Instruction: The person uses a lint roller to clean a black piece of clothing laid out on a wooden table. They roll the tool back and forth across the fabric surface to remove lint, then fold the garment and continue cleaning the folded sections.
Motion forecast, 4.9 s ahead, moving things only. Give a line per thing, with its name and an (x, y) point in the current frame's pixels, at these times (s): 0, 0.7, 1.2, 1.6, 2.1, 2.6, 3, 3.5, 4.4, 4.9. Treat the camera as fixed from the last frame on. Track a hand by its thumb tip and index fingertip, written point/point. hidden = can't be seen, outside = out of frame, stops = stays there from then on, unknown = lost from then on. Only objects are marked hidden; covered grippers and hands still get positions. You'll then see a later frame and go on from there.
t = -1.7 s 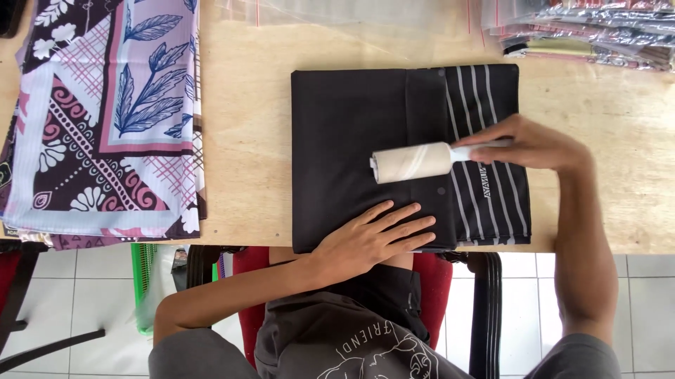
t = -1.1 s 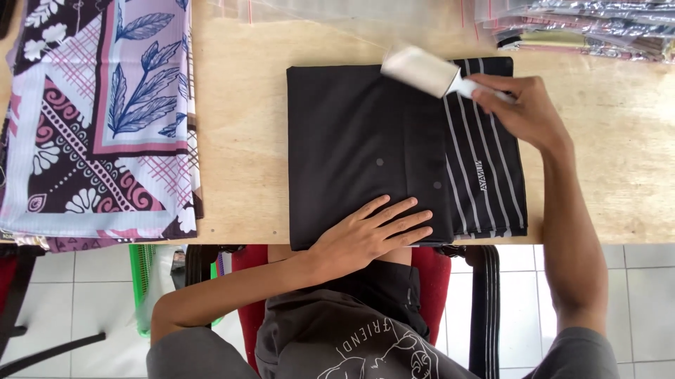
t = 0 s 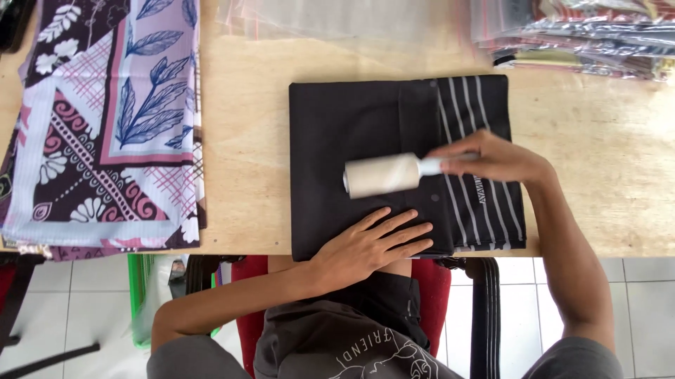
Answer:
white lint roller: (399, 173) (401, 127) (415, 81) (397, 93) (346, 261) (344, 269) (332, 260) (345, 237) (468, 113) (470, 114)
left hand: (391, 245)/(429, 241) (390, 243)/(430, 241) (393, 262)/(424, 227) (337, 69)/(356, 68) (335, 69)/(354, 73) (336, 69)/(356, 70) (337, 68)/(355, 70) (336, 67)/(354, 71) (388, 108)/(386, 89) (384, 91)/(377, 82)
right hand: (440, 170)/(425, 157) (450, 143)/(436, 124) (453, 115)/(444, 99) (438, 133)/(436, 104) (387, 250)/(361, 240) (384, 257)/(358, 248) (376, 253)/(353, 240) (390, 237)/(362, 217) (490, 173)/(478, 164) (462, 173)/(469, 174)

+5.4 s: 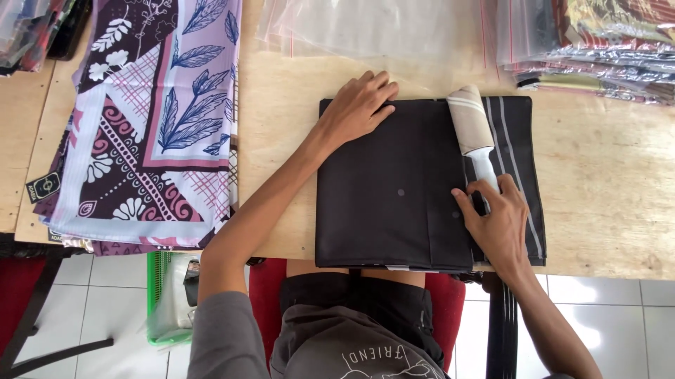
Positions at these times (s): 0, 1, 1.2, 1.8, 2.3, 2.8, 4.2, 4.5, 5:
white lint roller: (475, 135) (482, 134) (462, 145) (538, 129) (537, 176) (483, 236) (490, 234) (555, 222) (548, 161)
left hand: (393, 105)/(387, 100) (391, 105)/(388, 80) (432, 151)/(436, 113) (437, 163)/(438, 114) (443, 193)/(451, 139) (445, 214)/(454, 150) stops
right hand: (457, 191)/(470, 192) (485, 187)/(469, 175) (467, 199)/(451, 189) (526, 184)/(513, 181) (522, 237)/(507, 237) (481, 295)/(465, 294) (488, 289)/(473, 279) (532, 279)/(523, 271) (524, 220)/(512, 213)

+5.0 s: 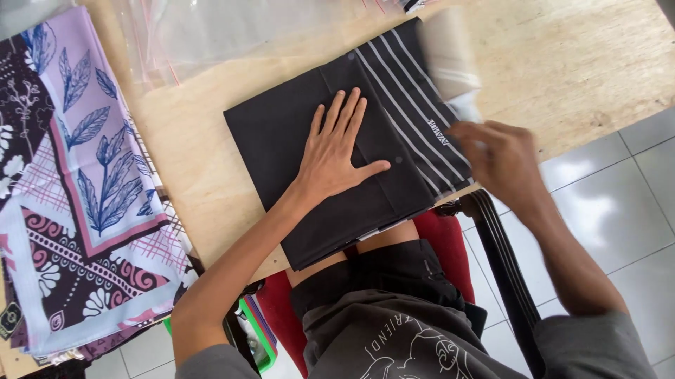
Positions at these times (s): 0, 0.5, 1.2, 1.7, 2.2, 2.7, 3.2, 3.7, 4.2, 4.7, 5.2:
white lint roller: (455, 72) (395, 58) outside (490, 10) (474, 22) (410, 21) (370, 31) (359, 55) (410, 104) (350, 51) (332, 42)
black cloth with grey stripes: (353, 144) (353, 144) (353, 144) (353, 144) (356, 140) (340, 155) (323, 159) stops
left hand: (391, 166)/(366, 99) (363, 133)/(331, 76) (419, 160)/(461, 132) (451, 158)/(491, 143) (474, 155)/(491, 141) (419, 153)/(437, 155) (359, 197)/(387, 185) (363, 213)/(365, 213) (418, 209)/(426, 182) (410, 220)/(425, 182) (419, 234)/(424, 183)
right hand: (459, 137)/(446, 135) (414, 112)/(404, 113) (511, 57)/(492, 61) (479, 72)/(486, 74) (463, 78)/(477, 85) (410, 80)/(436, 80) (365, 91)/(380, 96) (400, 98)/(403, 66) (460, 122)/(446, 99) (390, 52)/(379, 39) (373, 45)/(362, 33)

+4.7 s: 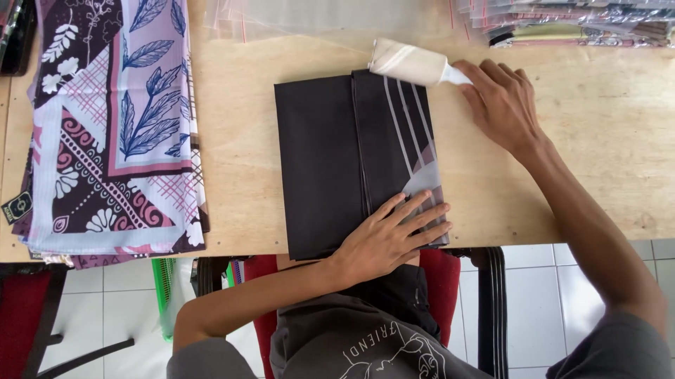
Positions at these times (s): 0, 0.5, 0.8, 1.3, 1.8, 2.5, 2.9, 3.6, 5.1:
white lint roller: (424, 67) (410, 52) (476, 82) (447, 232) (425, 207) (400, 193) (513, 142) (422, 114) (440, 140)
left hand: (421, 251)/(452, 223) (426, 269)/(450, 222) (427, 117)/(448, 93) (412, 95)/(435, 72) (412, 95)/(434, 72) (412, 95)/(433, 71) (441, 198)/(462, 173) (437, 254)/(466, 218) (454, 298)/(477, 260)
right hand: (464, 81)/(457, 65) (450, 69)/(443, 54) (501, 109)/(498, 86) (497, 238)/(477, 212) (476, 219)/(457, 196) (441, 209)/(425, 180) (537, 171)/(540, 172) (462, 118)/(440, 105) (481, 131)/(461, 120)

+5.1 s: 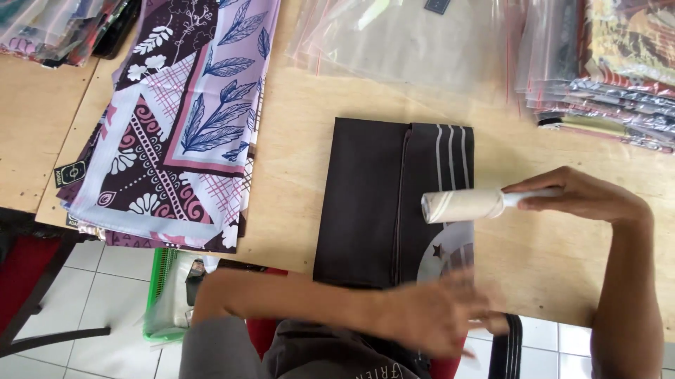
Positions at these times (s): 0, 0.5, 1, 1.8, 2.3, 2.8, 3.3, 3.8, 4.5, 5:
white lint roller: (478, 203) (471, 153) (473, 148) (472, 187) (466, 191) (471, 159) (478, 174) (399, 184) (370, 117) (377, 121)
right hand: (521, 203)/(501, 189) (511, 173)/(497, 155) (512, 170)/(500, 151) (511, 195)/(493, 180) (507, 197)/(491, 180) (514, 183)/(498, 164) (526, 190)/(506, 172) (437, 192)/(425, 175) (401, 136)/(394, 122) (409, 146)/(402, 130)

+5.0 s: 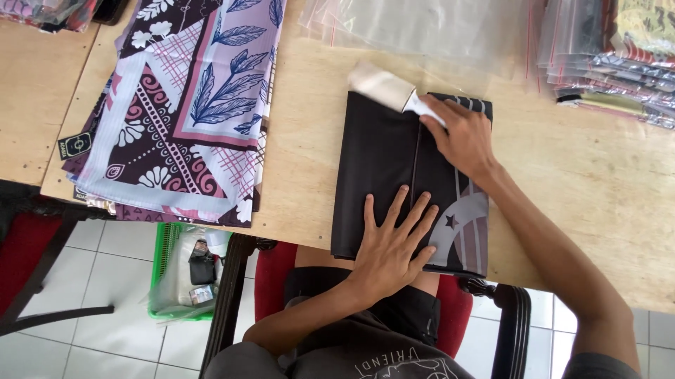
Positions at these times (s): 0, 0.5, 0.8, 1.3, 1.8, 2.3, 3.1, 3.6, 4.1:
white lint roller: (393, 92) (395, 92) (397, 140) (393, 138) (426, 107) (382, 166) (388, 247) (407, 273) (487, 175)
left hand: (434, 245)/(438, 208) (434, 246)/(437, 209) (434, 247)/(437, 209) (435, 248)/(440, 212) (433, 129)/(451, 120) (433, 118)/(447, 122) (431, 108)/(445, 121) (435, 111)/(445, 124) (465, 147)/(491, 125)
right hand: (426, 118)/(419, 102) (424, 119)/(418, 101) (432, 153)/(424, 137) (431, 151)/(421, 136) (468, 135)/(457, 117) (420, 178)/(406, 165) (431, 236)/(415, 231) (444, 254)/(426, 249) (519, 198)/(506, 182)

